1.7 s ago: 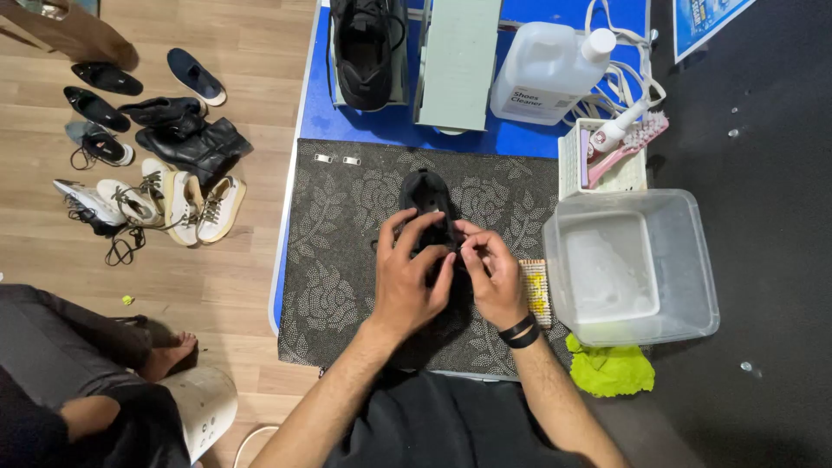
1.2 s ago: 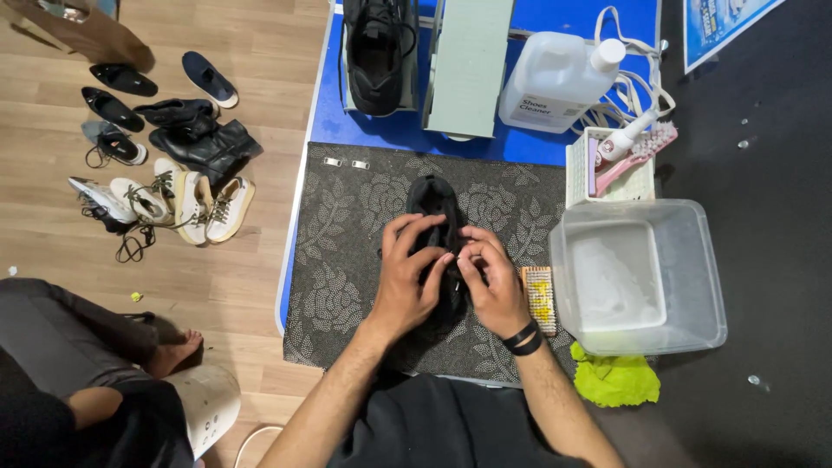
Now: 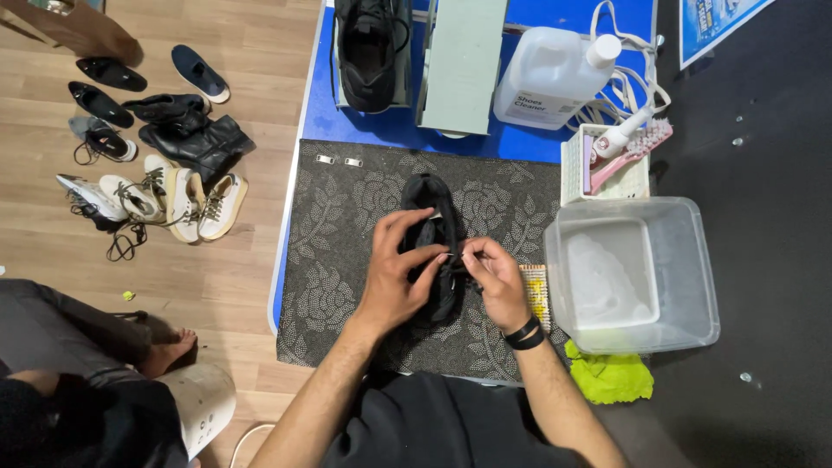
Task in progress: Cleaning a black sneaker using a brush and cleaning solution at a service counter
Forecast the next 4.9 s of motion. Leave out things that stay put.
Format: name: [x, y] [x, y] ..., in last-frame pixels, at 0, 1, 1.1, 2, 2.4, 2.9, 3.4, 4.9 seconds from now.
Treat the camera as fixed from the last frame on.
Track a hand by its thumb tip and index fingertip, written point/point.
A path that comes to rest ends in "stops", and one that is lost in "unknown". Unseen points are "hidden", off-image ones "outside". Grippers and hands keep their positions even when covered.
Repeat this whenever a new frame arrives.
left hand: [445, 255]/[446, 250] [445, 251]/[444, 255] [444, 251]/[445, 252] [459, 262]/[452, 265] [447, 260]/[443, 267] [437, 259]/[443, 251] [433, 261]/[434, 257] [453, 257]/[452, 256]
right hand: [467, 255]/[463, 257] [452, 257]/[456, 252] [453, 256]/[457, 254] [468, 259]/[466, 259] [456, 260]/[457, 260] [454, 257]/[452, 255] [438, 268]/[442, 244] [468, 259]/[467, 258]

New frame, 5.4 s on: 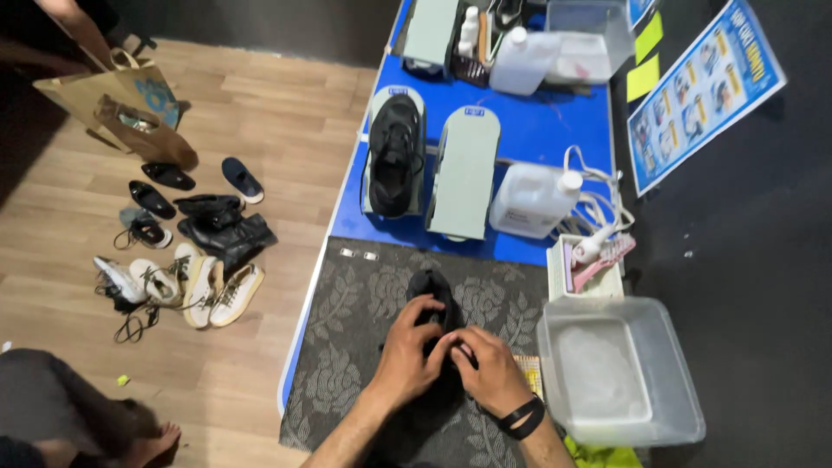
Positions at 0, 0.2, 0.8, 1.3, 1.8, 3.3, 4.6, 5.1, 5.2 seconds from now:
black sneaker: [433, 329] [430, 340] [421, 334] [426, 317] [450, 319] stops
left hand: [451, 333]/[441, 342] [442, 334]/[443, 342] [421, 324]/[424, 333] [403, 319]/[414, 320] [432, 348]/[429, 309] [402, 371]/[377, 384] [449, 347]/[444, 335] [444, 330]/[442, 334] [442, 331]/[439, 337]
right hand: [455, 348]/[449, 341] [443, 346]/[445, 356] [449, 350]/[450, 372] [477, 350]/[465, 357] [489, 349]/[490, 334] [461, 327]/[472, 317] [524, 385]/[546, 330] [457, 354]/[465, 327] [454, 355]/[466, 333]

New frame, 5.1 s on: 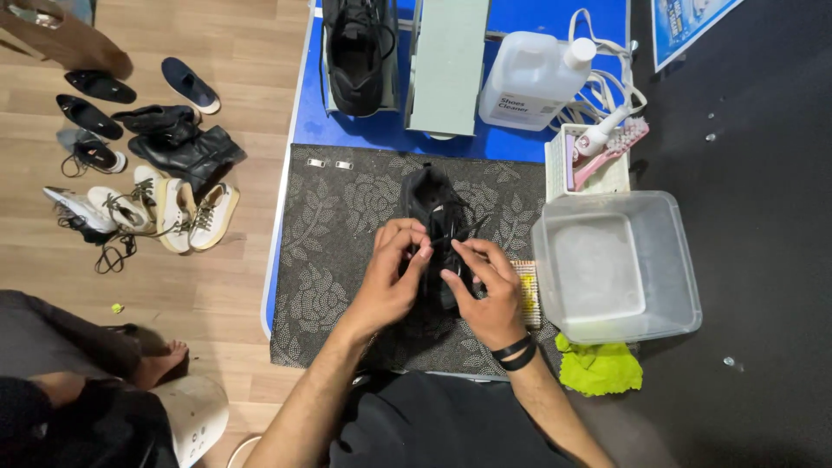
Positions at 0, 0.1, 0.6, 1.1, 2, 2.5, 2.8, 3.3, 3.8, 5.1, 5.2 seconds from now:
black sneaker: [437, 237] [439, 238] [435, 238] [436, 239] [446, 248] [439, 251] [440, 251] stops
left hand: [430, 250]/[428, 254] [428, 252]/[424, 258] [268, 193]/[278, 173] [423, 264]/[432, 259] [422, 268]/[426, 266] [429, 268]/[413, 277] [421, 270]/[415, 277] [415, 284]/[413, 293] [429, 268]/[414, 270] [430, 264]/[419, 272] [429, 270]/[421, 271]
right hand: [445, 273]/[453, 244] [443, 274]/[455, 250] [440, 273]/[440, 257] [452, 262]/[447, 260] [446, 260]/[438, 262] [451, 268]/[455, 260] [446, 274]/[455, 272] [455, 289]/[455, 297] [451, 268]/[459, 265] stops

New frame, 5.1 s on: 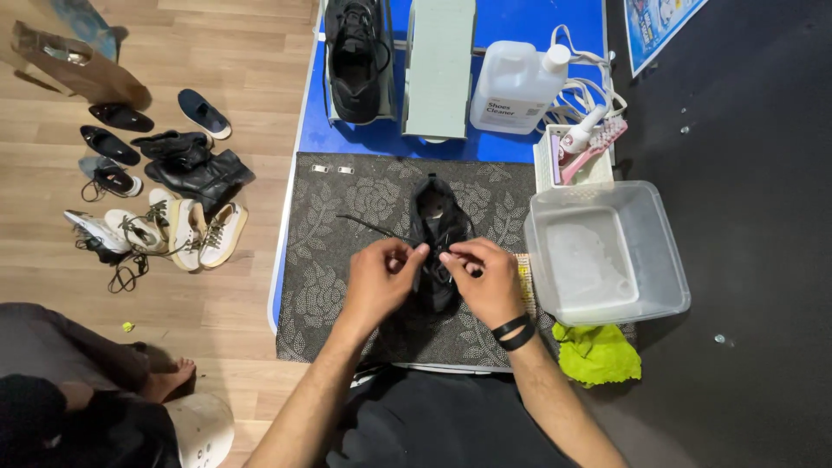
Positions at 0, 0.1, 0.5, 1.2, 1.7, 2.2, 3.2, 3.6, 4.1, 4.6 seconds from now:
left hand: [426, 252]/[416, 262] [425, 259]/[418, 261] [409, 266]/[408, 267] [409, 260]/[404, 261] [413, 265]/[411, 266] [393, 326]/[398, 323] [407, 272]/[409, 273] [392, 298]/[399, 299] [444, 262]/[430, 241] [441, 260]/[432, 266]
right hand: [443, 257]/[450, 249] [447, 259]/[449, 252] [455, 262]/[455, 263] [458, 254]/[459, 253] [449, 257]/[448, 255] [467, 319]/[474, 327] [454, 271]/[456, 274] [471, 285]/[476, 293] [454, 281]/[461, 249] [445, 271]/[443, 275]

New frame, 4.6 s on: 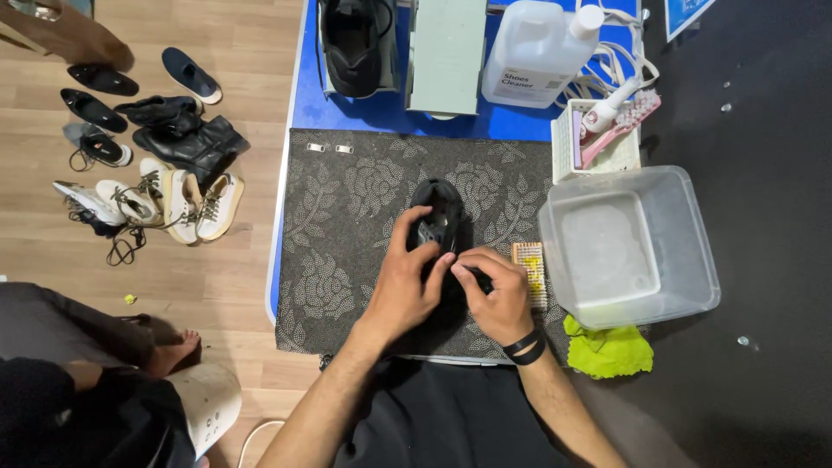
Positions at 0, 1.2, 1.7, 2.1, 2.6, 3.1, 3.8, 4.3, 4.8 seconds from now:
left hand: [449, 254]/[439, 260] [406, 267]/[407, 271] [404, 266]/[403, 273] [367, 255]/[369, 263] [276, 249]/[226, 239] [421, 303]/[418, 292] [329, 207]/[301, 185] [443, 306]/[418, 293] [448, 291]/[421, 254]
right hand: [453, 264]/[451, 268] [420, 277]/[419, 255] [410, 279]/[408, 258] [417, 285]/[420, 259] [446, 293]/[452, 279] [452, 293]/[457, 297] [521, 253]/[511, 236] [446, 292]/[437, 287] [453, 294]/[453, 296]

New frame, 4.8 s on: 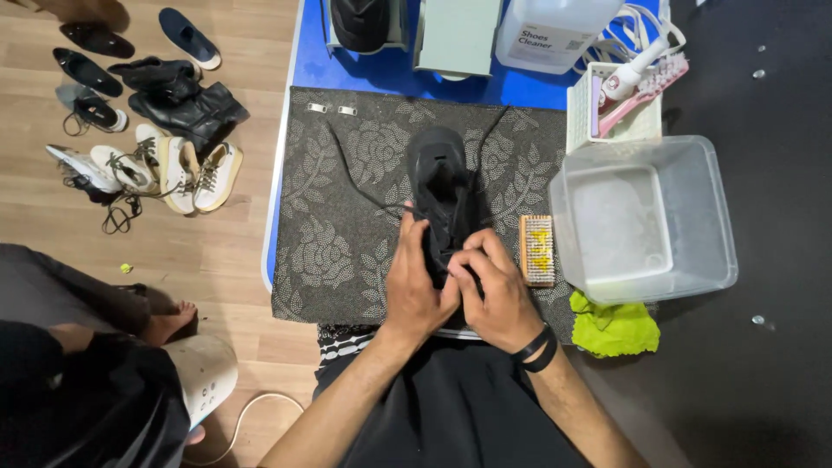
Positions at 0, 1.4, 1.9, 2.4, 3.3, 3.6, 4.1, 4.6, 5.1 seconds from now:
black sneaker: [442, 212] [440, 193] [438, 208] [437, 208] [445, 208] stops
left hand: [451, 264]/[424, 223] [469, 236]/[431, 181] [410, 256]/[419, 221] [443, 247]/[423, 226] [421, 243]/[407, 226] [444, 243]/[441, 231] [452, 239]/[448, 231] [448, 235]/[446, 223] [443, 233]/[446, 227]

